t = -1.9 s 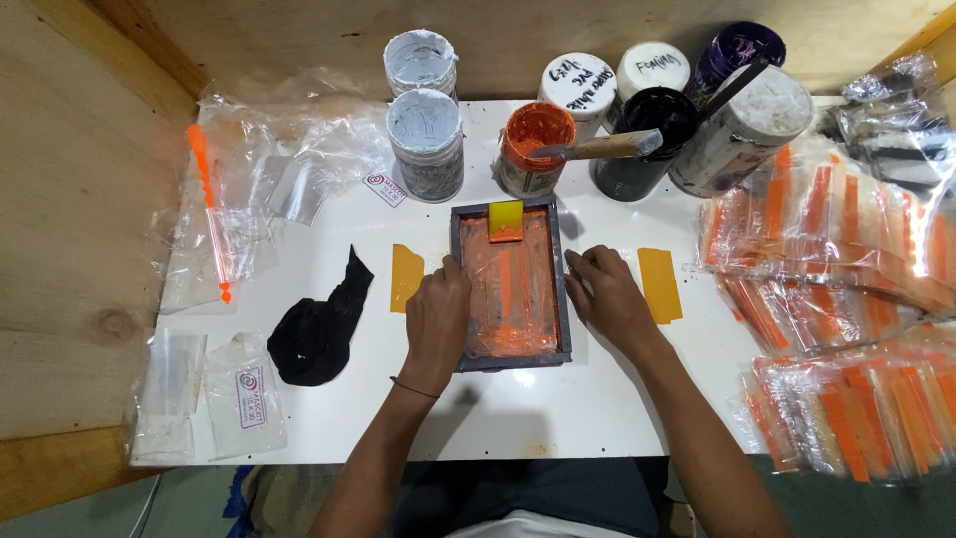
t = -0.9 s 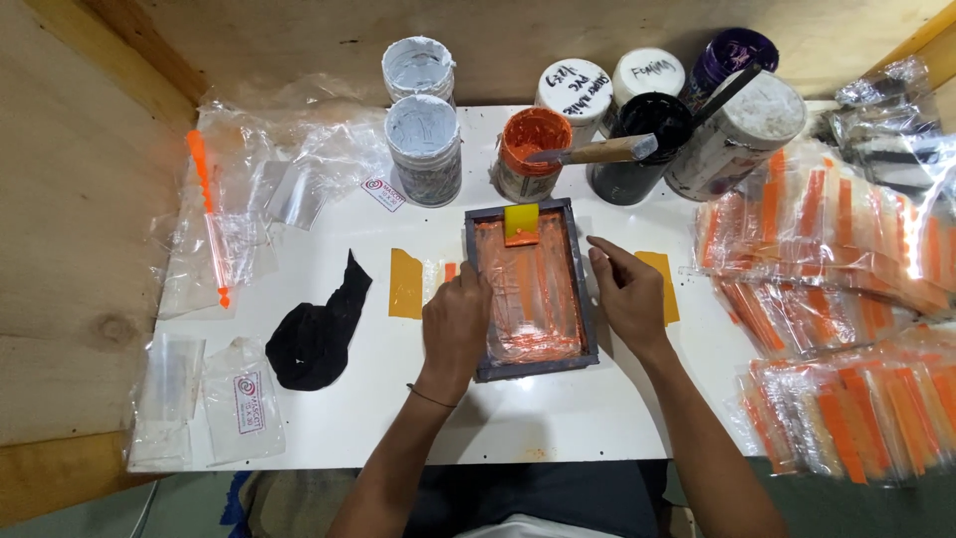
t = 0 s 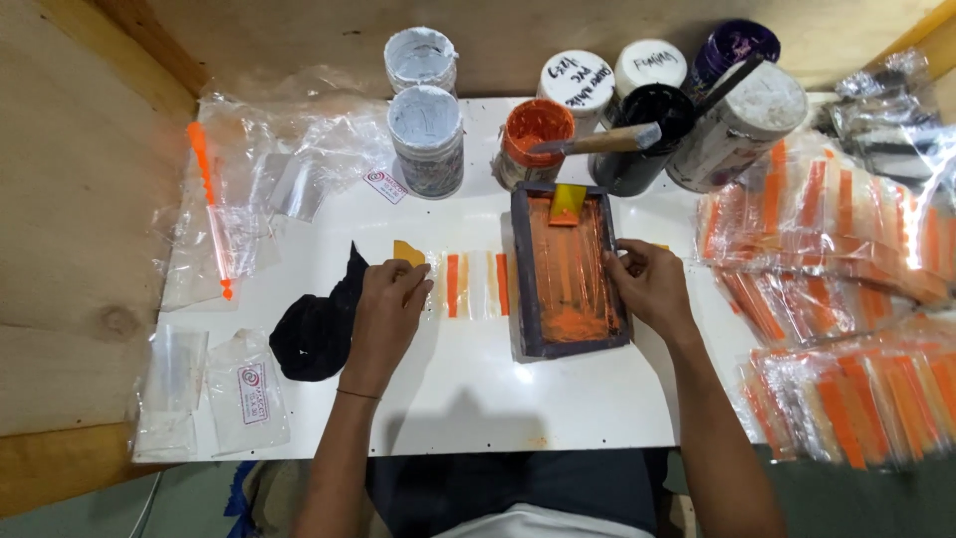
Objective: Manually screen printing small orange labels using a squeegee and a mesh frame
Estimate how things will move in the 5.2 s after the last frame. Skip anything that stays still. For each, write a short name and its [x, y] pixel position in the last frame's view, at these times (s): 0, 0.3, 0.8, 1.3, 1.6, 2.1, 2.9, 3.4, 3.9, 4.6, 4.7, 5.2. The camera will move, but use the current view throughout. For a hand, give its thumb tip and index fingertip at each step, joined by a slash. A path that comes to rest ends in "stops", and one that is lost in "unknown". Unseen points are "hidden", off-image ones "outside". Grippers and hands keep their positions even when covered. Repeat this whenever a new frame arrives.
dark screen printing frame with orange-inked mesh: [569, 271] [569, 269] [609, 285] [562, 285] [551, 278] stops
left hand: [429, 283]/[425, 267] [424, 289]/[424, 270] [415, 288]/[419, 272] [415, 286]/[414, 269] [416, 286]/[414, 269] [420, 290]/[417, 271] [421, 292]/[417, 271] [420, 291]/[417, 272] [420, 291]/[417, 272] [421, 290]/[417, 272] [420, 289]/[418, 273] [485, 323]/[490, 319]
right hand: [605, 255]/[613, 247] [607, 253]/[614, 248] [649, 275]/[654, 268] [602, 272]/[607, 265] [589, 263]/[595, 254] [589, 268]/[597, 257] [588, 266]/[595, 259] [589, 267]/[596, 258] [588, 267]/[596, 260] [584, 270]/[598, 261] [583, 271]/[598, 262] [580, 248]/[579, 238]

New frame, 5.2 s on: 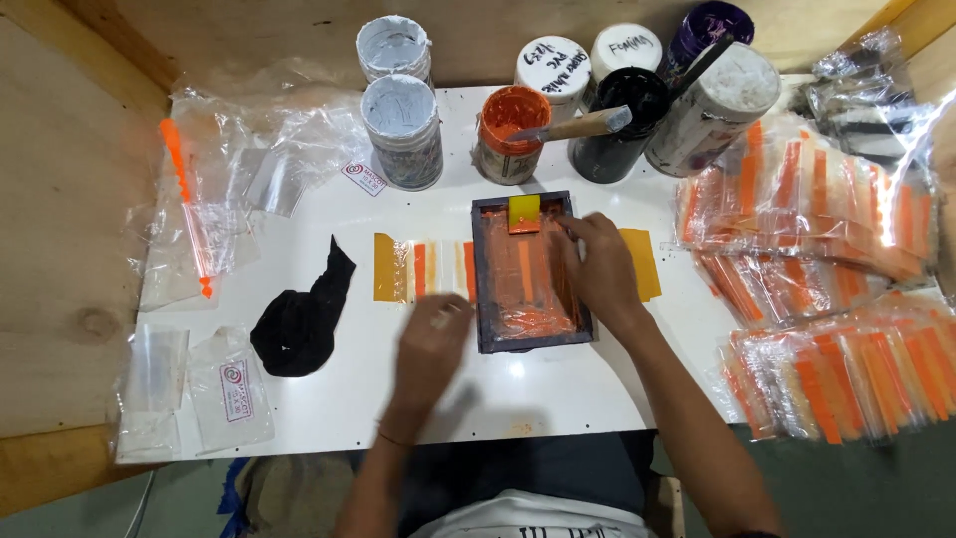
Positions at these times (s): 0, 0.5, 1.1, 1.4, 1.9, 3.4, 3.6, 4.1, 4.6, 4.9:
small yellow squeegee: [524, 214] [526, 218] [522, 231] [522, 246] [527, 273] [528, 308] [533, 312] [522, 244] [528, 297] [532, 321]
left hand: [467, 311]/[471, 307] [524, 349]/[539, 341] [525, 350]/[540, 341] [524, 350]/[540, 342] [529, 353]/[538, 341] [538, 351]/[541, 352] stops
right hand: [560, 233]/[559, 223] [532, 213]/[527, 195] [532, 230]/[522, 217] [536, 255]/[524, 236] [537, 295]/[532, 271] [544, 320]/[529, 308] [546, 319]/[530, 304] [534, 244]/[523, 238] [542, 310]/[530, 301] [550, 325]/[531, 318]

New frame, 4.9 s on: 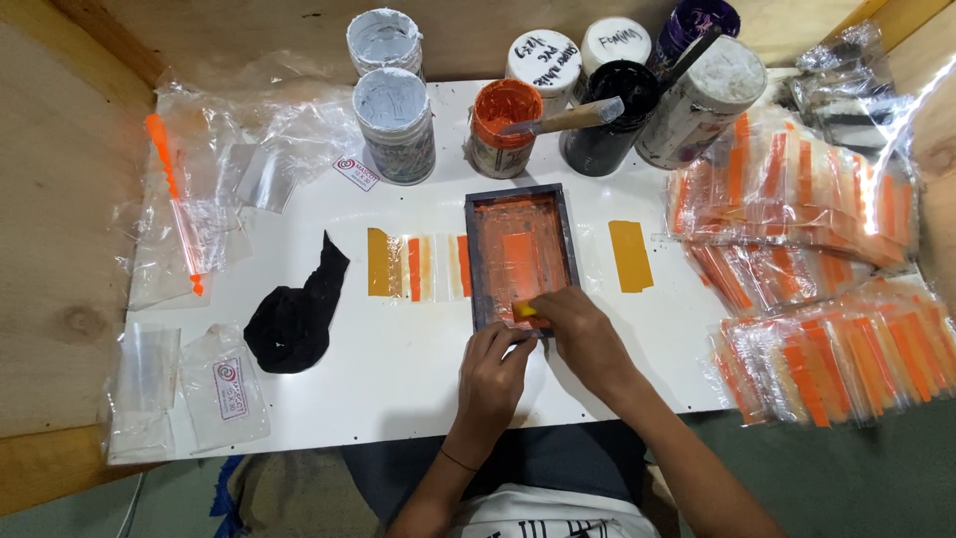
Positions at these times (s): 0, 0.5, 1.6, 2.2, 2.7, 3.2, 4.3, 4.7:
small yellow squeegee: [526, 309] [513, 230] [520, 232] [520, 263] [526, 307] [519, 222] [516, 234] [515, 259]
right hand: [543, 315]/[525, 308] [523, 231]/[512, 225] [535, 234]/[525, 227] [529, 275]/[519, 264] [545, 311]/[527, 304] [530, 219]/[519, 215] [525, 234]/[513, 233] [524, 267]/[514, 262]

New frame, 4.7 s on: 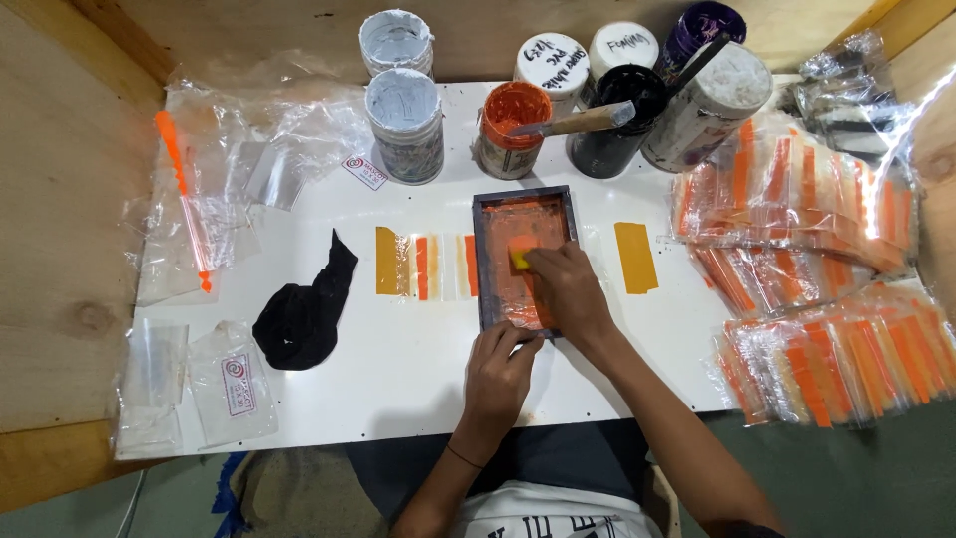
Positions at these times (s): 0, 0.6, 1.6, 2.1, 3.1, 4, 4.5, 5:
small yellow squeegee: [523, 259] [530, 302] [541, 307] [511, 218] [509, 219] [521, 297] [527, 217] [521, 255]
right hand: [532, 267]/[521, 262] [546, 304]/[532, 303] [557, 310]/[543, 303] [517, 216]/[508, 214] [515, 224]/[505, 218] [546, 300]/[523, 295] [532, 222]/[523, 211] [524, 267]/[518, 256]

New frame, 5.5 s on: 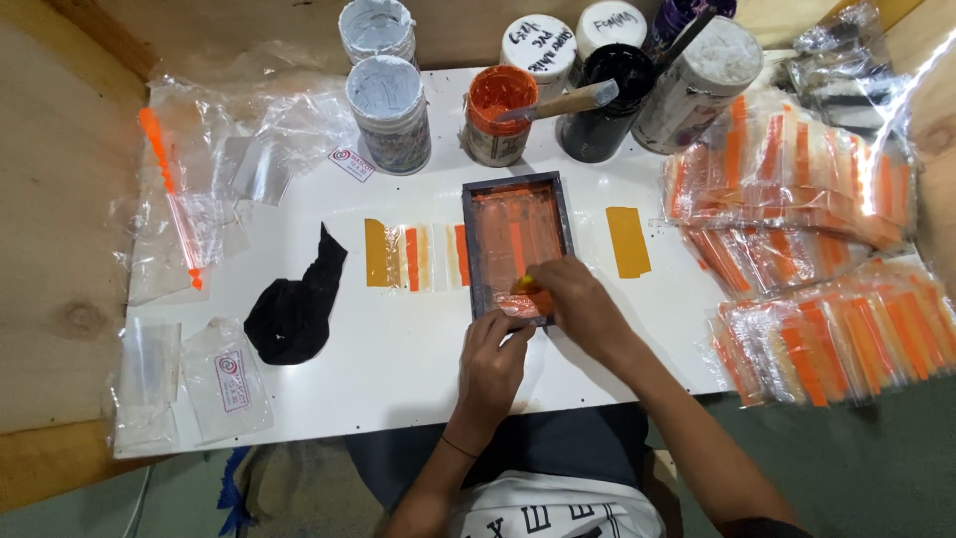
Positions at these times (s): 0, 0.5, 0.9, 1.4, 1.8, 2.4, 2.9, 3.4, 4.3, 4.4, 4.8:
small yellow squeegee: [526, 282] [527, 192] [534, 249] [518, 245] [511, 233] [521, 287] [514, 207] [515, 267] [510, 220] [512, 229] [519, 275]
right hand: [540, 288]/[523, 278] [531, 194]/[522, 187] [533, 253]/[531, 245] [531, 249]/[512, 244] [520, 239]/[509, 234] [536, 303]/[517, 294] [523, 205]/[517, 204] [527, 276]/[516, 268] [520, 223]/[510, 215] [515, 238]/[507, 232] [529, 285]/[514, 279]

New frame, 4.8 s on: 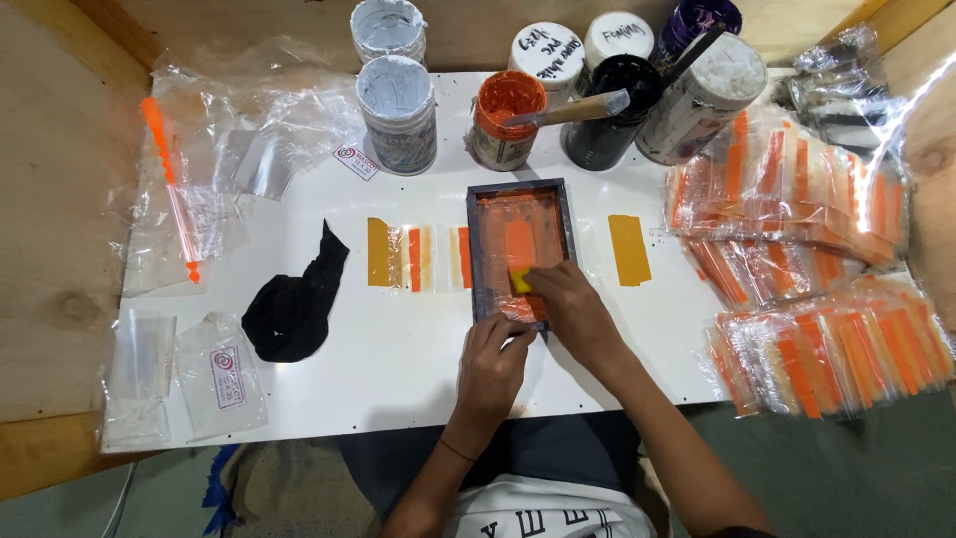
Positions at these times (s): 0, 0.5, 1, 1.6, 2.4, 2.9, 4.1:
small yellow squeegee: [521, 279] [527, 246] [514, 239] [527, 284] [517, 249] [523, 297] [519, 280]
right hand: [531, 289]/[517, 283] [538, 252]/[527, 246] [524, 241]/[512, 237] [537, 293]/[529, 281] [522, 258]/[515, 252] [536, 307]/[522, 302] [534, 291]/[517, 280]

